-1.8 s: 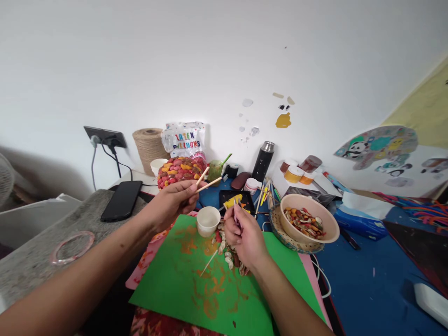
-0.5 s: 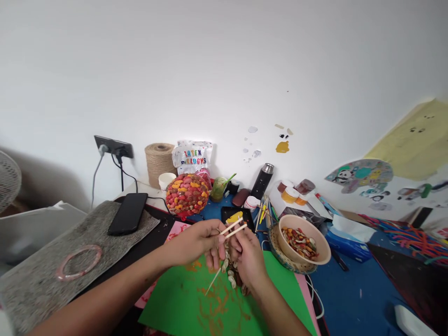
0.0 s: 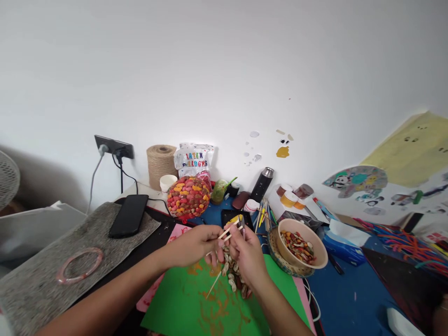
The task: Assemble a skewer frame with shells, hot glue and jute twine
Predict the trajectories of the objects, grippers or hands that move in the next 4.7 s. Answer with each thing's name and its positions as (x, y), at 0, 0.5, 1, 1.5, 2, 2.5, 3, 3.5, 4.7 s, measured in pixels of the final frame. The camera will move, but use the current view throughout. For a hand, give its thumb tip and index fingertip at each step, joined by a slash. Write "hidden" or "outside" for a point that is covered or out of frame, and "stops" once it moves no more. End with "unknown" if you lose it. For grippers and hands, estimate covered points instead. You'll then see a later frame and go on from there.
short wooden stick: (229, 231) (220, 224) (211, 226) (203, 229) hidden hidden hidden hidden (209, 229)
short wooden stick: (233, 233) (229, 223) (224, 231) (224, 229) (225, 227) (225, 226) (225, 226) (229, 234) (229, 232)
small metal cutters: (242, 229) (233, 224) (235, 225) (233, 229) (233, 234) (233, 233) (232, 235) (233, 236) (243, 233)
left hand: (231, 244)/(226, 251) (222, 229)/(220, 238) (214, 233)/(217, 234) (209, 235)/(213, 227) (209, 227)/(207, 234) (210, 236)/(207, 243) (208, 235)/(205, 243) (207, 237)/(209, 237) (210, 234)/(216, 223)
right hand: (232, 224)/(225, 229) (222, 220)/(217, 223) (226, 221)/(222, 229) (225, 225)/(220, 233) (223, 230)/(222, 239) (223, 232)/(224, 242) (222, 232)/(223, 243) (223, 234)/(221, 241) (236, 228)/(229, 231)

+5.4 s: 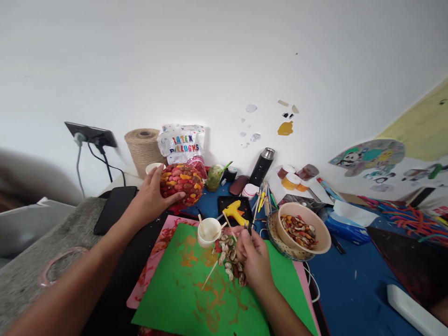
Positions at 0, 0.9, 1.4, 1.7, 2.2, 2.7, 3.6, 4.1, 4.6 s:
small metal cutters: (250, 230) (250, 240) (251, 240) (253, 241) (253, 242) (253, 243) (249, 242) (251, 225) (250, 223)
balloon covered in painted peanut shells: (181, 185) (188, 174) (232, 197) (226, 201) (222, 201) (222, 203) (221, 202) (219, 203) (218, 204)
left hand: (183, 190)/(165, 165) (182, 182)/(165, 154) (216, 230)/(193, 178) (211, 240)/(185, 189) (208, 235)/(186, 187) (205, 234)/(187, 190) (204, 235)/(185, 190) (206, 232)/(188, 191) (201, 233)/(191, 191)
right hand: (244, 228)/(232, 232) (247, 243)/(234, 247) (250, 244)/(234, 245) (251, 242)/(234, 244) (252, 243)/(235, 245) (251, 245)/(235, 248) (247, 243)/(233, 244) (254, 225)/(245, 233) (245, 223)/(246, 234)

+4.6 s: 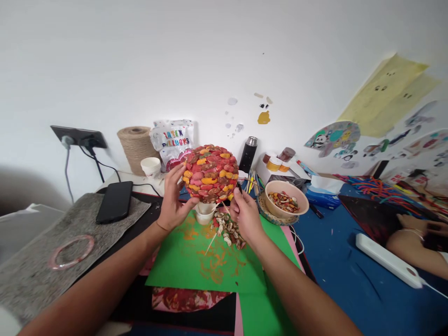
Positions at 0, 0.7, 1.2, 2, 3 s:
small metal cutters: (239, 189) (240, 195) (240, 199) stops
left hand: (199, 200)/(186, 166) (191, 190)/(188, 169) (189, 193)/(188, 171) (191, 195)/(189, 172) (191, 196)/(189, 172)
right hand: (235, 188)/(237, 202) (234, 194)/(237, 205) (233, 197)/(237, 206) (233, 200)/(238, 210) (232, 201)/(237, 209)

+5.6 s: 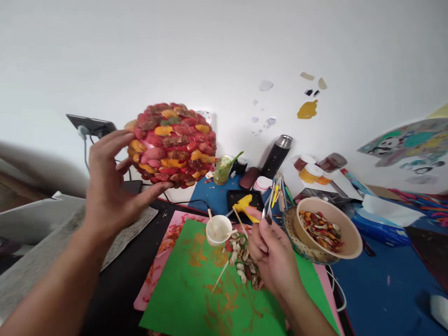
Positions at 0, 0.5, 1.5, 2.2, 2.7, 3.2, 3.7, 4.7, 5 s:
short wooden stick: (210, 216) (210, 216) (210, 216) (206, 233) (237, 241) (243, 260) (238, 274) (232, 230) (230, 229)
short wooden stick: (229, 214) (229, 214) (230, 232) (240, 239) (235, 253) (246, 259) (241, 267) (233, 229) (231, 228)
small metal cutters: (267, 217) (266, 225) (247, 231) (260, 212) (256, 224) (262, 226) (261, 229) (267, 225) (264, 225)
balloon covered in painted peanut shells: (173, 145) (194, 172) (194, 177) stops
left hand: (166, 181)/(134, 133) (180, 181)/(178, 165) (207, 218)/(209, 215) (219, 215)/(216, 228) (246, 236)/(234, 234) (254, 249)/(237, 243) (257, 248)/(239, 243) (238, 228)/(227, 225) (237, 228)/(227, 225)
right hand: (261, 217)/(248, 212) (260, 225)/(248, 223) (231, 230)/(229, 228) (253, 209)/(244, 217) (247, 224)/(243, 234) (256, 226)/(243, 232) (252, 233)/(244, 238) (259, 226)/(246, 227) (257, 226)/(250, 236)

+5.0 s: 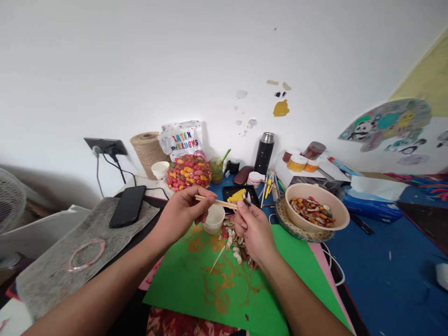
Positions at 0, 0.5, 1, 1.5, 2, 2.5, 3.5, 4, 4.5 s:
short wooden stick: (215, 201) (215, 199) (217, 198) (217, 199) (217, 199) (216, 198) (218, 201) (224, 203) (219, 201)
small metal cutters: (247, 200) (247, 200) (247, 200) (248, 200) (247, 200) (247, 199) (247, 199) (248, 210) (244, 209)
left hand: (220, 198)/(215, 201) (215, 192)/(215, 198) (216, 192)/(215, 196) (217, 193)/(216, 198) (215, 192)/(215, 197) (212, 191)/(214, 197) (216, 195)/(217, 200) (219, 201)/(224, 204) (215, 197)/(220, 201)

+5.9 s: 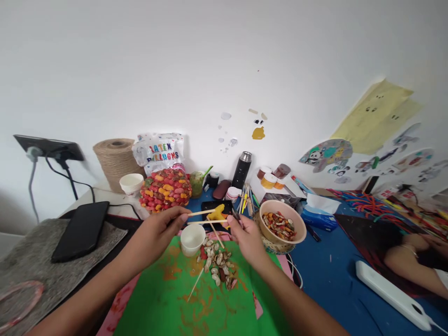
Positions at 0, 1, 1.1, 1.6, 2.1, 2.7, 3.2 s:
short wooden stick: (200, 213) (192, 203) (193, 204) (193, 203) (195, 205) (196, 210) hidden
left hand: (191, 215)/(193, 219) (182, 207)/(187, 209) (183, 207)/(187, 210) (182, 205)/(186, 211) (186, 205)/(187, 212) (184, 214)/(187, 214) unknown
right hand: (230, 214)/(224, 225) (262, 190)/(264, 191) (259, 190)/(262, 192) (249, 190)/(251, 194) (247, 197)/(250, 196) (255, 191)/(257, 194) (246, 192)/(250, 194)

